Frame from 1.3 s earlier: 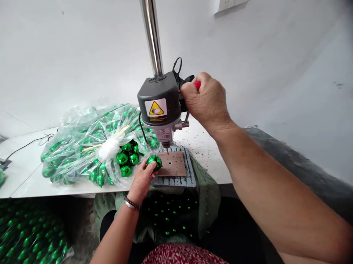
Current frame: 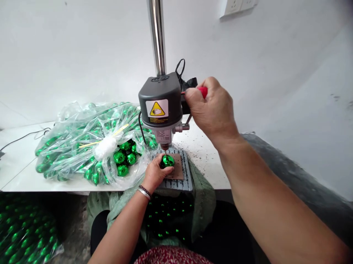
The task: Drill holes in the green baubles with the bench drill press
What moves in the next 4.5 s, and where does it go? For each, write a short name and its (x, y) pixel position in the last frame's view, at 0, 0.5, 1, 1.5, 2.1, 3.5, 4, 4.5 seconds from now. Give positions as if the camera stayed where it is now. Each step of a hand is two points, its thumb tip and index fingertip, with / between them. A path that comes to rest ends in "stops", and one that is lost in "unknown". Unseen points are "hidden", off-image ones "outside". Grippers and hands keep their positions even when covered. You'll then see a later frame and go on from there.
drill press lever with red knob: (201, 92) (207, 129) (205, 141) (204, 152) (206, 113) (207, 116) stops
shiny green bauble: (168, 161) (168, 161) (168, 161) (168, 161) (161, 180) hidden hidden hidden
shiny green bauble: hidden hidden hidden hidden hidden (157, 168) (162, 162) (168, 163)
left hand: (172, 168)/(167, 155) (172, 168)/(168, 156) (172, 168)/(168, 157) (172, 169)/(168, 156) (164, 189)/(162, 175) (161, 172)/(157, 161) (165, 162)/(162, 156) (172, 168)/(165, 156)
right hand: (190, 89)/(198, 97) (194, 128)/(200, 129) (193, 135)/(194, 136) (192, 149)/(193, 149) (189, 110)/(195, 112) (190, 112)/(196, 115) stops

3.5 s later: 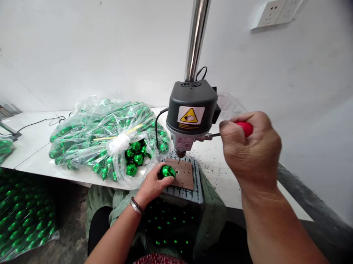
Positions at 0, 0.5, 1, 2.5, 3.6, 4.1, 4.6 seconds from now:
shiny green bauble: (168, 173) (173, 167) (178, 170) (175, 172) hidden hidden hidden
shiny green bauble: (138, 158) (138, 158) (138, 158) (138, 158) (159, 168) (170, 165) (178, 168)
left hand: (173, 178)/(168, 166) (177, 168)/(173, 161) (182, 176)/(176, 162) (181, 179)/(176, 167) (157, 167)/(158, 157) (178, 169)/(173, 160) (184, 174)/(179, 161)
right hand: (224, 123)/(228, 126) (225, 122)/(229, 127) (224, 122)/(228, 127) (222, 123)/(228, 128) (224, 123)/(229, 127) (225, 120)/(227, 125) (231, 119)/(227, 126)

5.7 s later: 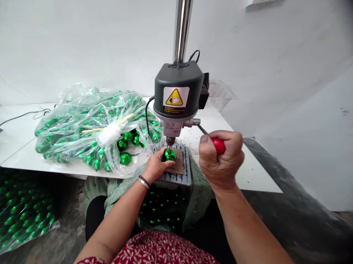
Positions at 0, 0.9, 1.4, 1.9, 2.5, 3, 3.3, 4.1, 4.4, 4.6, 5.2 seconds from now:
drill press lever with red knob: (218, 146) (229, 97) (230, 99) (229, 100) (229, 99) (228, 100) (228, 99) (225, 127) (220, 139) (216, 147) (211, 156)
shiny green bauble: (169, 156) (159, 176) hidden hidden hidden hidden hidden hidden hidden hidden hidden
shiny green bauble: (125, 158) (125, 158) (127, 158) (146, 156) (157, 154) (164, 153) (168, 154) stops
left hand: (173, 162)/(170, 149) (162, 185)/(161, 166) (127, 163)/(128, 154) (145, 156)/(149, 150) (160, 155)/(157, 147) (167, 156)/(165, 147) (171, 159)/(168, 148) (173, 162)/(171, 150) stops
right hand: (204, 137)/(207, 139) (207, 93)/(215, 100) (207, 94)/(215, 100) (208, 93)/(215, 100) (209, 90)/(215, 101) (211, 88)/(216, 100) (212, 87)/(216, 100) (207, 119)/(214, 125) (205, 131)/(209, 135) (203, 138)/(206, 140) (198, 151)/(201, 150)

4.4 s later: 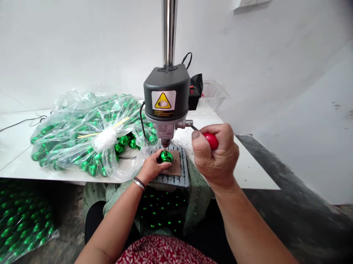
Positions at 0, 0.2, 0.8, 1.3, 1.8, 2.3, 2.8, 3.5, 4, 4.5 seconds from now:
drill press lever with red knob: (210, 141) (207, 148) (203, 157) (215, 110) (217, 109) (217, 112) (215, 113) stops
shiny green bauble: (166, 157) (166, 158) (166, 158) (161, 165) hidden hidden hidden hidden hidden hidden
shiny green bauble: hidden hidden hidden hidden hidden (135, 150) (155, 166) (161, 159) (162, 157) (162, 156)
left hand: (170, 164)/(168, 152) (170, 164)/(168, 153) (170, 165)/(167, 151) (167, 171)/(164, 158) (132, 151)/(135, 143) (138, 156)/(133, 144) (157, 168)/(154, 157) (164, 166)/(163, 151) (166, 162)/(164, 151) (166, 160)/(164, 150)
right hand: (195, 134)/(199, 137) (194, 140)/(197, 142) (191, 152)/(194, 152) (194, 101)/(203, 109) (196, 103)/(204, 107) (196, 105)/(204, 111) (198, 105)/(203, 111) stops

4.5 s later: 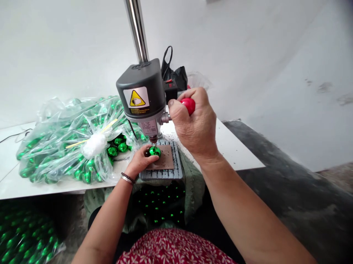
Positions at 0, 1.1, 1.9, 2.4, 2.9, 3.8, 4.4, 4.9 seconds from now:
drill press lever with red knob: (188, 106) (190, 122) (190, 139) (188, 97) (192, 93) (190, 94) stops
shiny green bauble: (154, 153) (160, 154) (160, 155) (158, 156) (146, 221) hidden hidden hidden
shiny green bauble: hidden hidden hidden hidden hidden (132, 158) (149, 154) (158, 154)
left hand: (158, 156)/(155, 147) (162, 162)/(159, 146) (163, 162)/(160, 147) (162, 164)/(159, 149) (127, 157)/(130, 151) (124, 158)/(128, 149) (154, 156)/(153, 150) (162, 160)/(158, 147)
right hand: (172, 98)/(179, 105) (174, 115)/(181, 119) (176, 132)/(181, 133) (169, 98)/(178, 105) (173, 89)/(181, 96) (170, 88)/(180, 96) stops

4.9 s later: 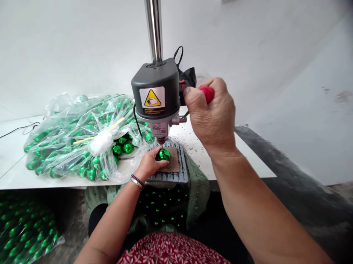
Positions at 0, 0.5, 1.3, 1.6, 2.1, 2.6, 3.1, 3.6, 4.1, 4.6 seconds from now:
drill press lever with red knob: (206, 94) (207, 112) (203, 137) (202, 142) (207, 109) (209, 94) (209, 94) (207, 95) (205, 94) (205, 92)
shiny green bauble: (164, 155) (164, 155) (164, 156) (164, 155) (163, 156) (149, 223) hidden hidden hidden hidden
shiny green bauble: hidden hidden hidden hidden hidden hidden (129, 149) (146, 163) (158, 158) (160, 154)
left hand: (168, 162)/(164, 149) (168, 163)/(165, 148) (168, 163)/(165, 149) (169, 163)/(164, 149) (168, 163)/(165, 152) (136, 163)/(135, 156) (134, 152)/(129, 145) (146, 165)/(148, 156) (162, 164)/(157, 152) (165, 157)/(164, 150)
right hand: (187, 87)/(196, 98) (188, 103)/(198, 111) (189, 130)/(193, 133) (190, 133)/(192, 135) (188, 108)/(194, 114) (189, 91)/(196, 97) (189, 90)/(196, 97) (187, 90)/(196, 99) (188, 87)/(197, 98) (189, 84)/(196, 97)

